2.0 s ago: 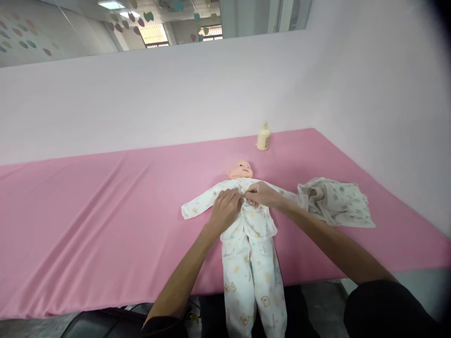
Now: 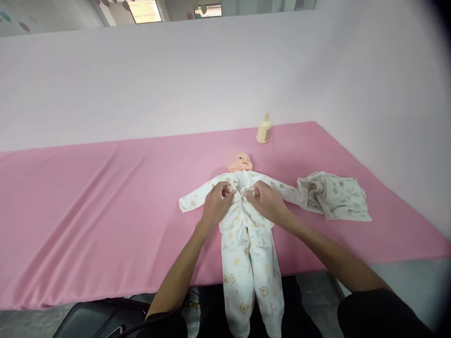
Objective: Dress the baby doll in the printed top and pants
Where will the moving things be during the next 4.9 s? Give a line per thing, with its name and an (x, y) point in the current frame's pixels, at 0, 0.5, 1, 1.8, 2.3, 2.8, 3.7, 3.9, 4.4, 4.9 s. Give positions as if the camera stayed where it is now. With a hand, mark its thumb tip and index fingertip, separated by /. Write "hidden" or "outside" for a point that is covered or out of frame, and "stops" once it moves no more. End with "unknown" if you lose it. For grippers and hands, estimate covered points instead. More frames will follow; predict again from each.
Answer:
white printed baby top: (242, 203) (240, 188) (237, 188) (241, 192) (273, 196) (210, 208) (207, 209) stops
left hand: (232, 191)/(230, 188) (235, 200)/(237, 190) (238, 205)/(239, 192) (237, 206)/(239, 208) (192, 194)/(192, 195) (208, 177)/(210, 180) (208, 186)/(201, 191) (204, 186)/(196, 195) (197, 190)/(197, 197) (198, 189)/(199, 194)
right hand: (248, 193)/(255, 196) (245, 206)/(242, 203) unknown

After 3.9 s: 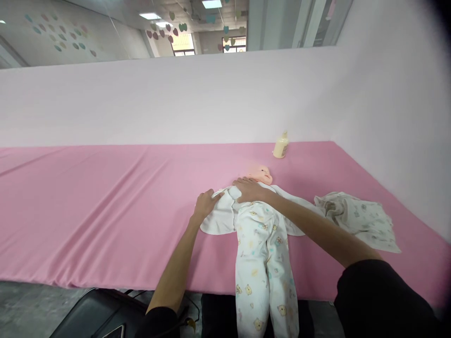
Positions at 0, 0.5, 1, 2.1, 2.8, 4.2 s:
white printed baby top: (221, 214) (223, 216) (222, 217) (228, 218) (298, 212) (302, 208)
baby doll: (258, 197) (262, 196) (261, 194) (264, 192) (270, 192) (267, 191)
left hand: (222, 193)/(214, 200) (215, 195)/(214, 202) (218, 194)/(217, 199) (232, 215)/(234, 207) (280, 201)/(280, 197) (278, 202)/(281, 195)
right hand: (239, 200)/(234, 189) (246, 193)/(240, 182) (226, 196)/(220, 195) (218, 193)/(214, 188) (325, 208)/(333, 219) (352, 196)/(353, 200)

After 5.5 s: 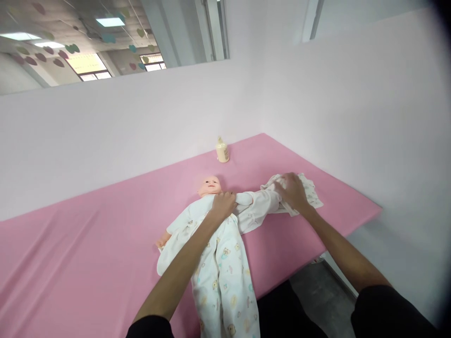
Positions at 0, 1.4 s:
left hand: (233, 202)/(232, 199) (251, 198)/(243, 194)
right hand: (276, 184)/(282, 185) (268, 193)/(271, 198)

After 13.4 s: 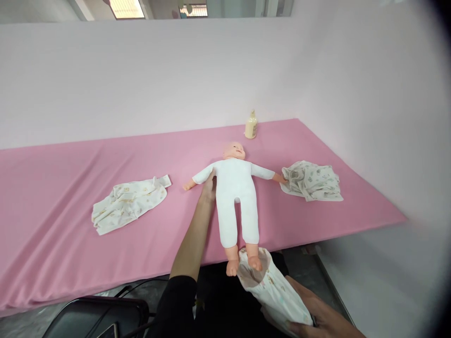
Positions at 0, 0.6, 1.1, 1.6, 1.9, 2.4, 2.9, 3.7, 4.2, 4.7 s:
white printed baby pants: (275, 293) (284, 301) (273, 270) (239, 288) (234, 279) (220, 245) (208, 182) (212, 177) (216, 220) (186, 231)
right hand: (292, 331)/(275, 309) outside (285, 293)/(272, 294) (287, 261)/(250, 251) (257, 265)/(247, 254) (275, 201)/(272, 190) (240, 130)/(258, 138) (223, 134)/(223, 99) (227, 171)/(228, 162) (211, 229)/(214, 228)

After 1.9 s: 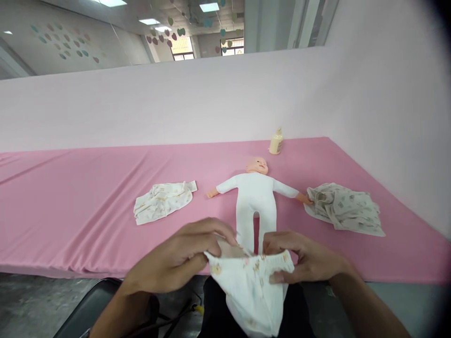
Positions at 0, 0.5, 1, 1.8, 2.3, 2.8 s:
white printed baby pants: (254, 286) (245, 248) (241, 191) (242, 187) (238, 228) (211, 233)
left hand: (214, 255)/(220, 273) (190, 221)/(197, 192) unknown
right hand: (276, 280)/(266, 267) (300, 217)/(298, 206) (274, 152)/(288, 159) (260, 154)/(262, 127) (252, 183)/(253, 175) (234, 234)/(236, 235)

